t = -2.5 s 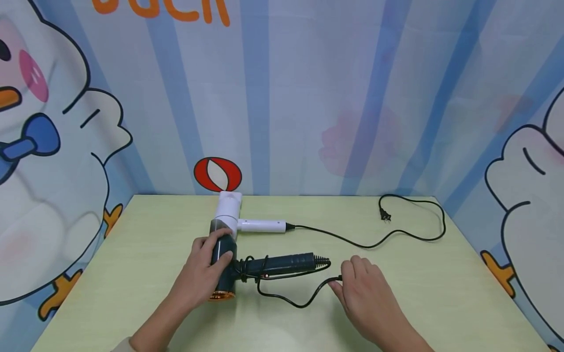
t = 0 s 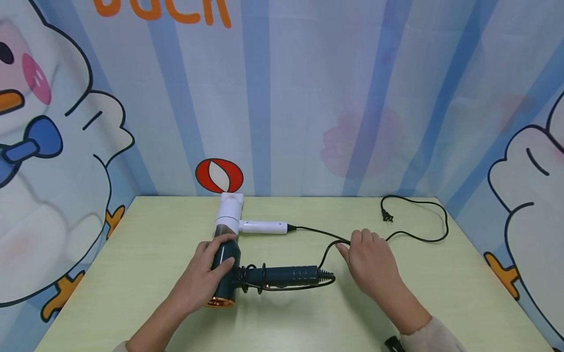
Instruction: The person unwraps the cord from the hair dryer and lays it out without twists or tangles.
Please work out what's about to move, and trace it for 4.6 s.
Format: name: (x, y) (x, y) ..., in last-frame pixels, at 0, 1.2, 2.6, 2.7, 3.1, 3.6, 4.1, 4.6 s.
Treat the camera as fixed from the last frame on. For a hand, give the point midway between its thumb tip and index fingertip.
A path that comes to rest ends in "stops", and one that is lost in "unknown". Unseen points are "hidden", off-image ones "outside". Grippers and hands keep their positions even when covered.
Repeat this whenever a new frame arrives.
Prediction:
black power cord of the teal hair dryer: (313, 280) (309, 264) (316, 269) (316, 270) (310, 286) (299, 304) (296, 311) (298, 310)
right hand: (343, 245) (340, 234) (355, 243) (356, 246) (359, 262) (353, 276) (349, 285) (352, 288)

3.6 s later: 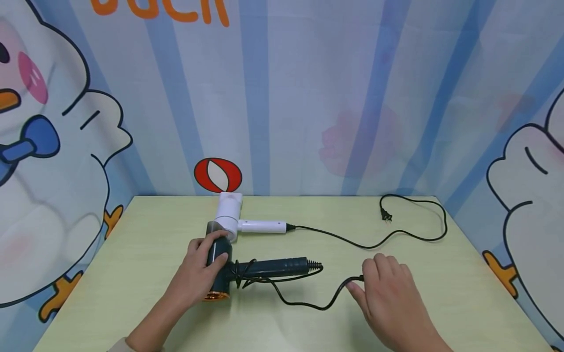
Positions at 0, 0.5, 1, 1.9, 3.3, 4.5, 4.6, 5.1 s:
black power cord of the teal hair dryer: (298, 303) (294, 310) (296, 309) (307, 300) (327, 282) stops
right hand: (352, 275) (348, 285) (351, 287) (372, 287) (401, 279) (402, 275) (397, 272) (371, 251)

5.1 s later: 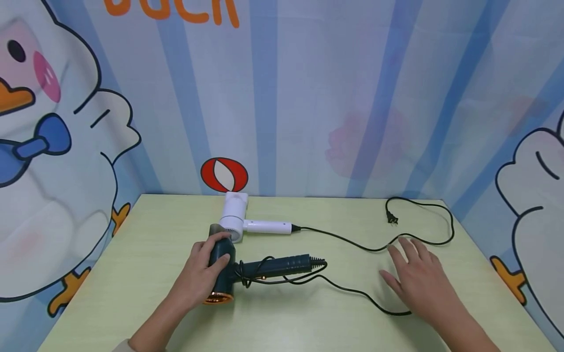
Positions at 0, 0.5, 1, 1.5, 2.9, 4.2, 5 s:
black power cord of the teal hair dryer: (336, 286) (336, 286) (336, 286) (336, 286) (325, 270) (322, 264) (316, 265)
right hand: (377, 254) (358, 245) (341, 246) (326, 266) (333, 271) (336, 259) (339, 247)

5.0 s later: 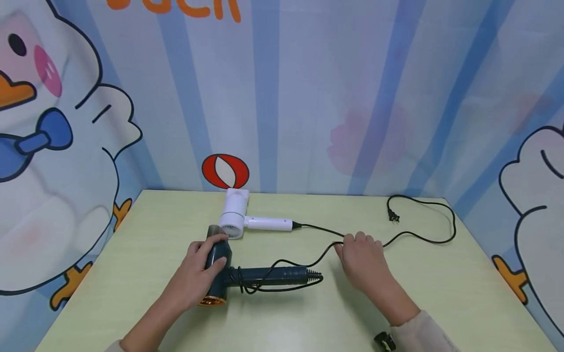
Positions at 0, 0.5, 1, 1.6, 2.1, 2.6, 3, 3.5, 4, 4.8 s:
black power cord of the teal hair dryer: (316, 263) (316, 261) (317, 263) (319, 281) (318, 294) (314, 303) (313, 305) (312, 300) (313, 289) (317, 274)
right hand: (339, 246) (340, 242) (342, 242) (342, 252) (341, 261) (337, 270) (335, 273) (335, 271) (336, 265) (338, 253)

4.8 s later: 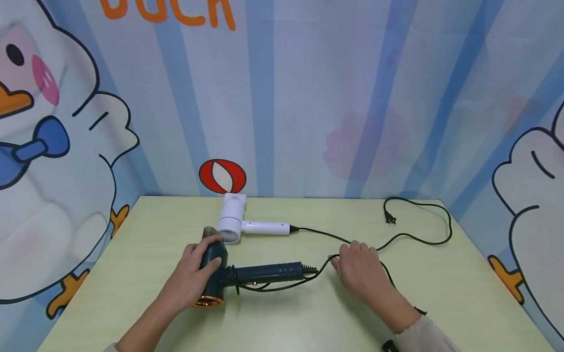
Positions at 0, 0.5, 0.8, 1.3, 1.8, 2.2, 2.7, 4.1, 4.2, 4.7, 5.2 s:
dark teal hair dryer: (234, 276) (233, 279) (233, 278) (232, 278) (232, 277) (231, 277) (227, 274) (222, 267) stops
black power cord of the teal hair dryer: (314, 277) (312, 266) (312, 262) (311, 256) (310, 252) (312, 256) (317, 271) (313, 284) (314, 283) (323, 275) (336, 265)
left hand: (226, 240) (226, 242) (226, 243) (226, 243) (224, 242) (224, 243) (222, 241) (215, 236) stops
right hand: (335, 256) (335, 248) (336, 244) (337, 240) (340, 238) (345, 243) (348, 255) (354, 269) (356, 267) (365, 260) (377, 256)

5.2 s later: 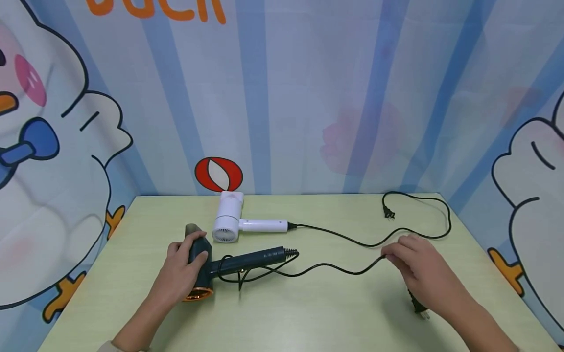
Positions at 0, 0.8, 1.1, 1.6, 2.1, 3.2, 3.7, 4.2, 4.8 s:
black power cord of the teal hair dryer: (330, 265) (342, 275) (348, 278) (349, 276) (337, 279) (337, 279) (337, 279) (317, 277) (310, 273)
right hand: (375, 251) (402, 250) (414, 256) (418, 261) (416, 257) (335, 240) (317, 246) (306, 272) (310, 271)

